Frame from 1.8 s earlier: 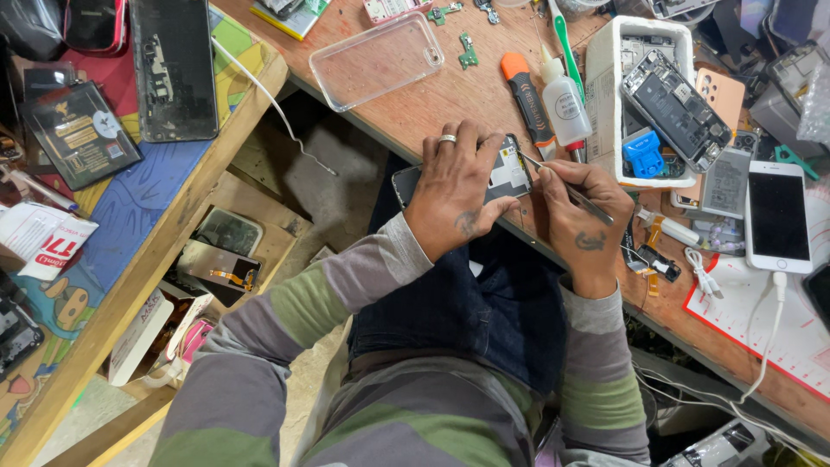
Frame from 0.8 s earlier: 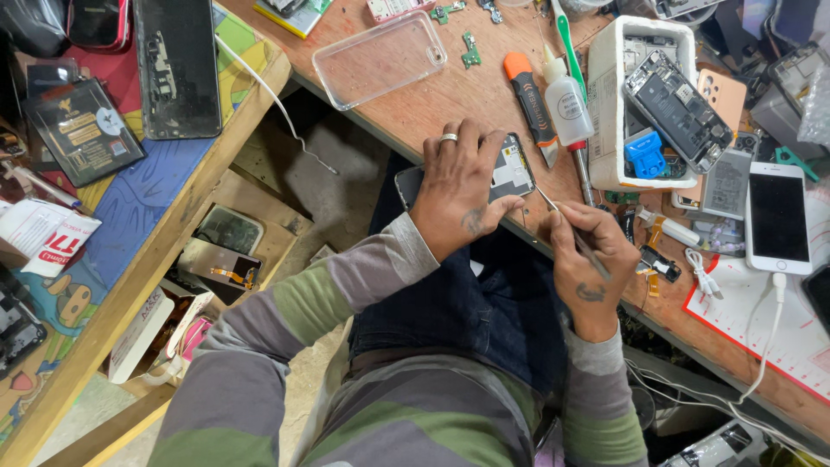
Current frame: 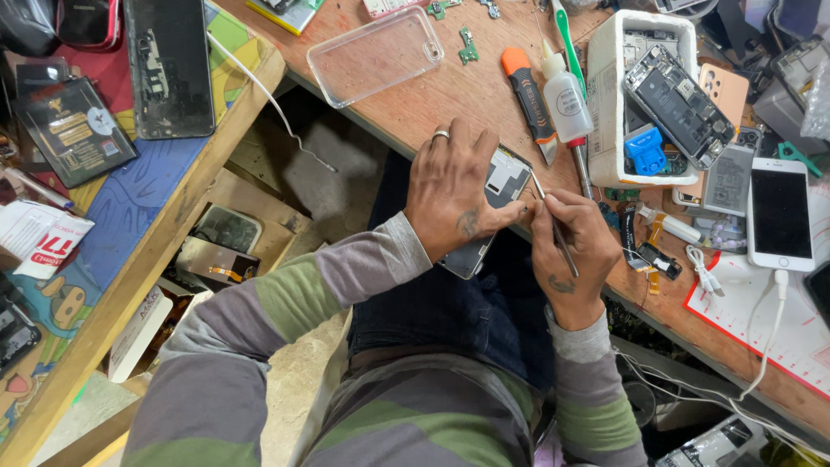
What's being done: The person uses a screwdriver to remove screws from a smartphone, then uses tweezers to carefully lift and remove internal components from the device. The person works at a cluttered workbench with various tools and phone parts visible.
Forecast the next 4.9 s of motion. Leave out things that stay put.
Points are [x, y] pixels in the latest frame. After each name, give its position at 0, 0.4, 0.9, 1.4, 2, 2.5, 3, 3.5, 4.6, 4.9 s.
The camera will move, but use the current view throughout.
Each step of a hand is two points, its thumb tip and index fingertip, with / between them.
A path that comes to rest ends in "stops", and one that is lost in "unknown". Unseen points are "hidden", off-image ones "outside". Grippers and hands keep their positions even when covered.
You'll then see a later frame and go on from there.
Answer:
opened smartphone with exposed internals: [484, 213] [481, 211] [480, 212] [478, 209] [473, 205] [473, 205] [472, 205] [472, 204] [463, 190] [462, 189]
thin metal pry tool: [554, 223] [561, 213] [581, 206] [587, 210] [555, 232] [580, 208] [565, 220] [557, 213] [528, 243] [533, 236]
left hand: [524, 208]/[486, 148] [517, 207]/[488, 150] [514, 209]/[490, 152] [507, 206]/[488, 151] [501, 206]/[487, 150] [501, 207]/[490, 148] [499, 208]/[488, 149] [500, 205]/[487, 147] [488, 209]/[487, 153] [493, 211]/[489, 152]
right hand: [542, 200]/[551, 201] [547, 197]/[553, 193] [557, 192]/[563, 185] [562, 197]/[569, 190] [538, 210]/[548, 211] [559, 194]/[564, 190] [548, 205]/[554, 200] [542, 200]/[544, 194] [519, 219]/[522, 219] [522, 212]/[528, 219]

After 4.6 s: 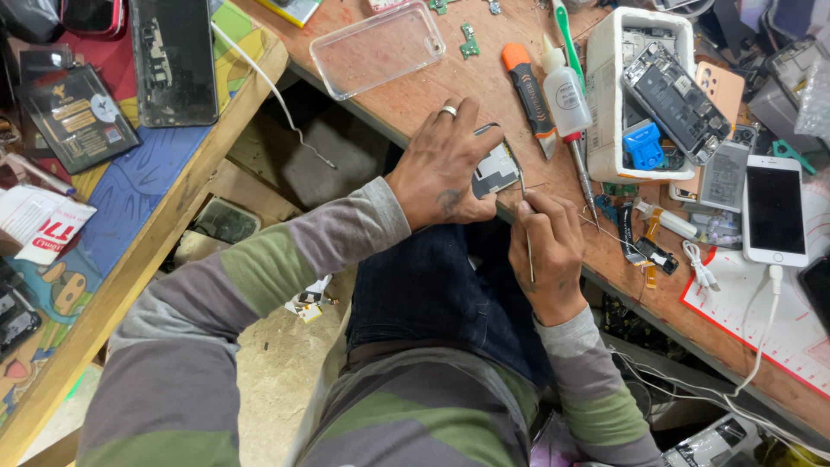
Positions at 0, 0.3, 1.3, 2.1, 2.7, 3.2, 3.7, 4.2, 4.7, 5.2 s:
thin metal pry tool: [528, 231] [533, 224] [536, 225] [545, 219] [548, 221] [549, 220] [551, 203] [544, 215] [552, 218] [567, 205]
left hand: [487, 198]/[487, 141] [493, 200]/[489, 140] [512, 198]/[487, 139] [493, 192]/[488, 136] [491, 191]/[488, 139] [490, 192]/[486, 141] [490, 194]/[488, 140] stops
right hand: [519, 207]/[523, 207] [522, 200]/[528, 207] [525, 212]/[529, 210] [530, 201]/[537, 204] [532, 204]/[540, 207] [535, 202]/[541, 205] [533, 188]/[541, 185] [531, 196]/[538, 197] [535, 199]/[543, 199] [548, 188]/[552, 188]

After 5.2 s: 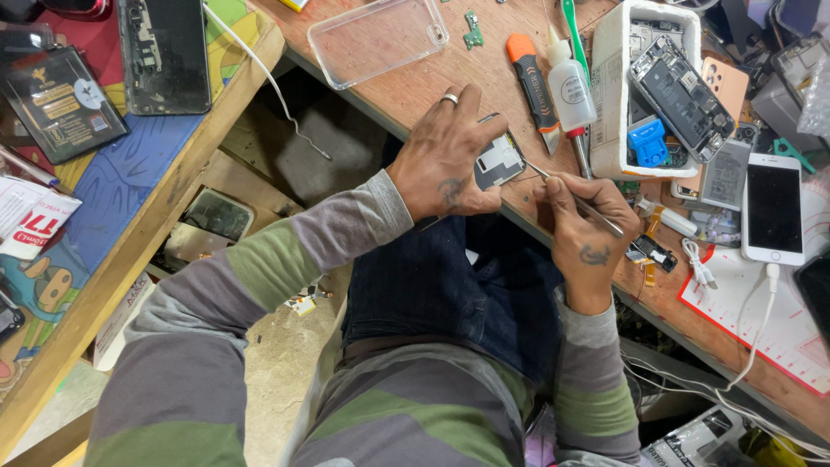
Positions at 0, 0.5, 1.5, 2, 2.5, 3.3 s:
opened smartphone with exposed internals: [466, 173] [465, 171] [465, 172] [473, 182] [480, 192] [477, 194]
thin metal pry tool: [573, 197] [566, 195] [578, 199] [559, 222] [552, 202] [550, 203]
left hand: [491, 190]/[494, 129] [492, 188]/[495, 130] [493, 192]/[497, 130] [506, 173]/[496, 135] [510, 151]/[516, 143] [508, 178]/[524, 151]
right hand: [554, 180]/[558, 180] [546, 177]/[551, 175] [561, 181]/[567, 181] [533, 210]/[536, 192] [503, 197]/[526, 184] [506, 198]/[529, 186]

